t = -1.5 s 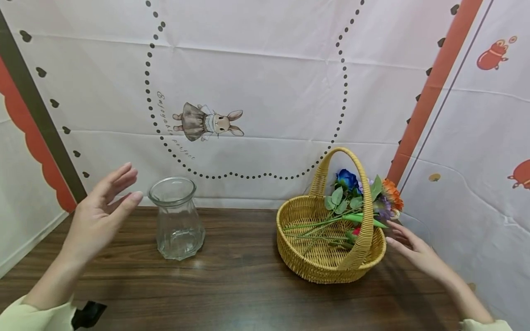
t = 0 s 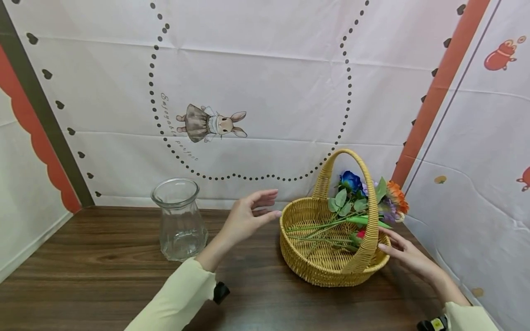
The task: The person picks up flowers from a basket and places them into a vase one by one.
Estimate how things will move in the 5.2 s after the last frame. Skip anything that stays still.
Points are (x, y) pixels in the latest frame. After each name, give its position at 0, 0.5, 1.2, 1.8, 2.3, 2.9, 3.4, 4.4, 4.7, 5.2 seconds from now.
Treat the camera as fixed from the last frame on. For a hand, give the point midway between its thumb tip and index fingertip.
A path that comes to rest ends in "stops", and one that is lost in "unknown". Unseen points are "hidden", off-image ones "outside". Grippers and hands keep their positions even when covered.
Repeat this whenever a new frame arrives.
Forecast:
red rose: (359, 236) (359, 236) (359, 236) (358, 241) (362, 241) (364, 230) (347, 225) (304, 173) (294, 158) (268, 130)
left hand: (277, 204) (302, 218) (306, 242) (308, 241) (309, 236) (305, 224) (280, 216) (242, 204) (233, 200) (215, 185)

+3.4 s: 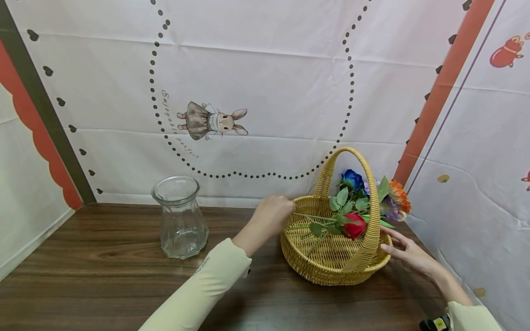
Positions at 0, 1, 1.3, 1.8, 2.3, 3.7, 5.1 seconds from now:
red rose: (348, 224) (305, 171) (295, 156) (269, 128) (225, 95) (195, 167) (196, 169)
left hand: (281, 214) (242, 202) (234, 198) (215, 183) (191, 162) (170, 178) (234, 185)

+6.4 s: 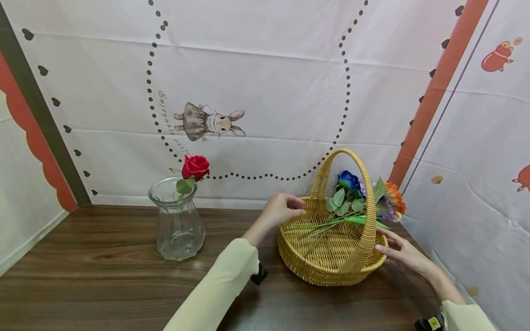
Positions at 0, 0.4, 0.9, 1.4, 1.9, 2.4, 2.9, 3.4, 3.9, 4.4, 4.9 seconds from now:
pale yellow tulip: (355, 220) (355, 220) (355, 220) (355, 220) (356, 218) (355, 218) (348, 210) (330, 199) (307, 198) (287, 192) (267, 162)
left hand: (301, 209) (311, 220) (308, 230) (301, 230) (305, 221) (300, 215) (287, 210) (267, 216) (245, 218) (224, 220) (205, 207)

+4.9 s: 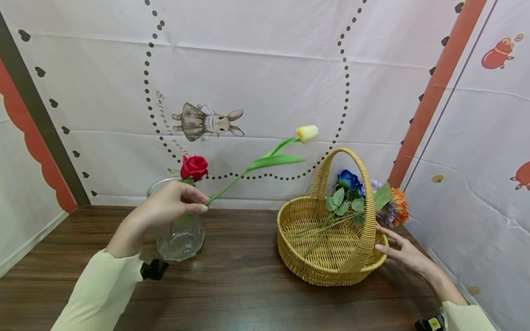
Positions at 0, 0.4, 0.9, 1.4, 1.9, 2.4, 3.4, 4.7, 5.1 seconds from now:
pale yellow tulip: (265, 162) (240, 129) (184, 90) (169, 104) (178, 162) (177, 168) stops
left hand: (204, 208) (190, 190) (169, 166) (166, 174) (163, 176) (184, 181) (266, 194) (317, 229) (308, 233)

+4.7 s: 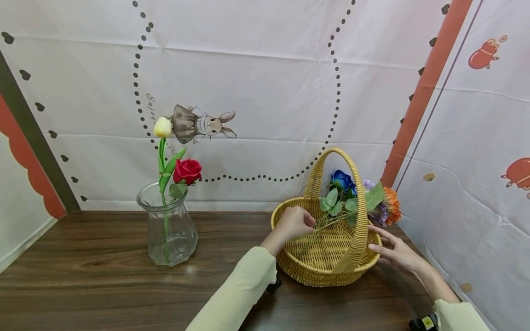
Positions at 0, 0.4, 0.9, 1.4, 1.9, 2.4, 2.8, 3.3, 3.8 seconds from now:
purple iris: (380, 213) (380, 213) (378, 212) (386, 222) (387, 220) (372, 205) (338, 201) (312, 186) (296, 160)
left hand: (311, 230) (302, 234) (300, 228) (297, 221) (288, 227) (270, 227) (246, 227) (221, 227) (204, 223)

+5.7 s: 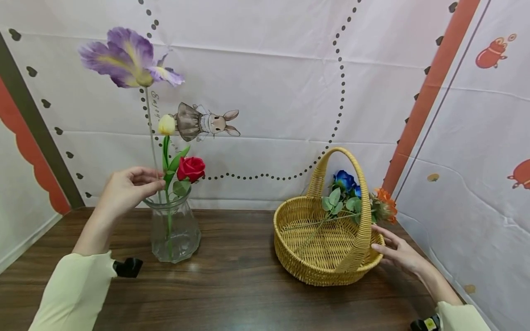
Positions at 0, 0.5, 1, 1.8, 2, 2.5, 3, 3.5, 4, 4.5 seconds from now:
purple iris: (135, 66) (150, 153) (146, 151) stops
blue rose: (342, 185) (342, 185) (342, 185) (342, 185) (342, 185) (342, 185) (342, 185) (342, 185) (345, 182) (378, 166)
left hand: (158, 179) (155, 183) (190, 185) (252, 193) (264, 196) (291, 206) (309, 229) (305, 238) (305, 233) (312, 226)

